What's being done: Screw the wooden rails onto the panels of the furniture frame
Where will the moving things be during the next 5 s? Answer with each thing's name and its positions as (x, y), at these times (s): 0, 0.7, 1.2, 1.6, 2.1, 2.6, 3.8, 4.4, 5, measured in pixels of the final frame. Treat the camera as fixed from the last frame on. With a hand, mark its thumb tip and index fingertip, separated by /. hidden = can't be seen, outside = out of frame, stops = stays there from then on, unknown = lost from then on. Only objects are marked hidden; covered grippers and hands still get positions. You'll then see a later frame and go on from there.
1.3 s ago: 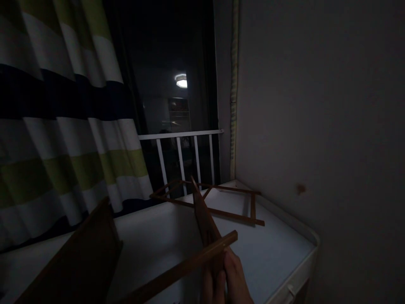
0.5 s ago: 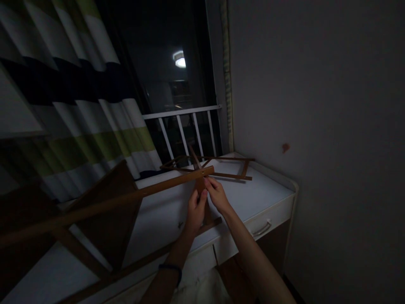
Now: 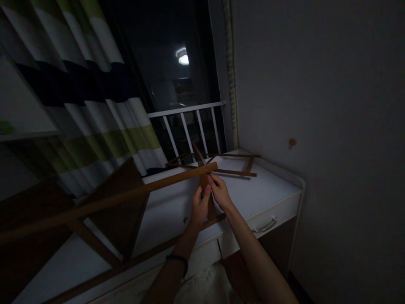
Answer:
left hand: (209, 186)/(210, 181) (209, 191)/(205, 179) (164, 197)/(170, 190) (158, 215)/(163, 209) (163, 220)/(169, 216) (173, 220)/(176, 209) (176, 225)/(180, 224) (171, 226)/(177, 220) (173, 214)/(178, 204)
right hand: (208, 177)/(202, 175) (212, 180)/(206, 175) (193, 223)/(198, 232) (178, 219)/(187, 212) (177, 223)/(188, 212) (179, 221)/(187, 216) (182, 220)/(180, 226) (180, 223)/(177, 228) unknown

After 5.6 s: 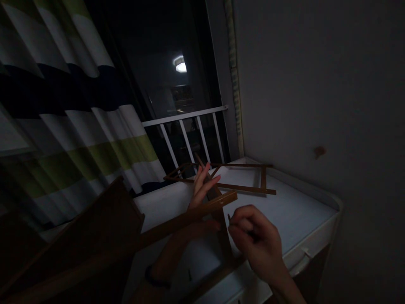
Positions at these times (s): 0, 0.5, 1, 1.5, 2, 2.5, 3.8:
dark metal screw: (230, 220) (223, 205) stops
left hand: (221, 227)/(219, 179) (228, 212)/(226, 194) (229, 210)/(229, 193) (229, 209)/(227, 195) stops
right hand: (228, 229)/(230, 229) (226, 215)/(227, 213) (226, 208)/(226, 206) (228, 208)/(227, 206) stops

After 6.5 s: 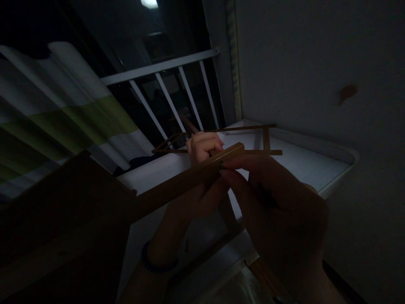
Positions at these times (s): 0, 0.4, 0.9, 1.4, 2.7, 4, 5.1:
small brown wooden shelf panel: hidden (202, 167) (189, 159) (167, 152) (161, 155) (160, 154) (158, 152)
L-shaped hex key: hidden hidden hidden (247, 192) (226, 178) (223, 178) (229, 178)
right hand: (230, 173)/(228, 173) (230, 178)/(225, 172) (275, 195)/(252, 188) (277, 173)/(269, 153) (261, 145)/(252, 151) (260, 142)/(249, 154) (264, 149)/(258, 151)

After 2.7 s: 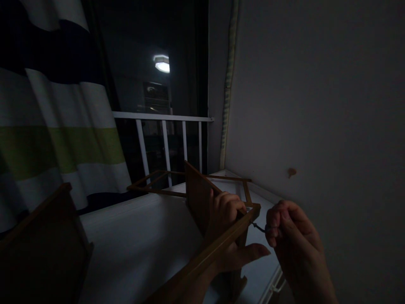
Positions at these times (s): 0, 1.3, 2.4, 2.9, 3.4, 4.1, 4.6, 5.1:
small brown wooden shelf panel: (205, 208) (206, 207) (206, 206) (207, 206) (207, 205) (202, 205) (197, 207) (195, 208)
left hand: (273, 258)/(248, 214) (270, 253)/(249, 216) (267, 251)/(249, 218) (266, 242)/(249, 216) (269, 256)/(249, 217) (246, 245)/(248, 217) (241, 244)/(247, 218) (254, 246)/(248, 217)
right hand: (281, 213)/(277, 215) (281, 211)/(278, 218) (282, 215)/(279, 216) (280, 221)/(278, 218) (278, 233)/(274, 223) (265, 249)/(263, 250) unknown

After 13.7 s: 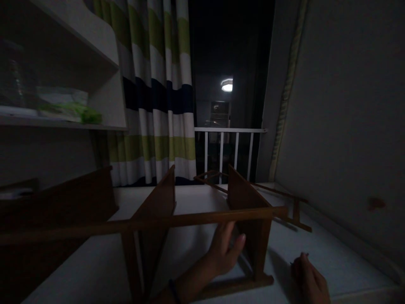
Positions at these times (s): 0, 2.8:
left hand: (243, 236)/(244, 217) outside

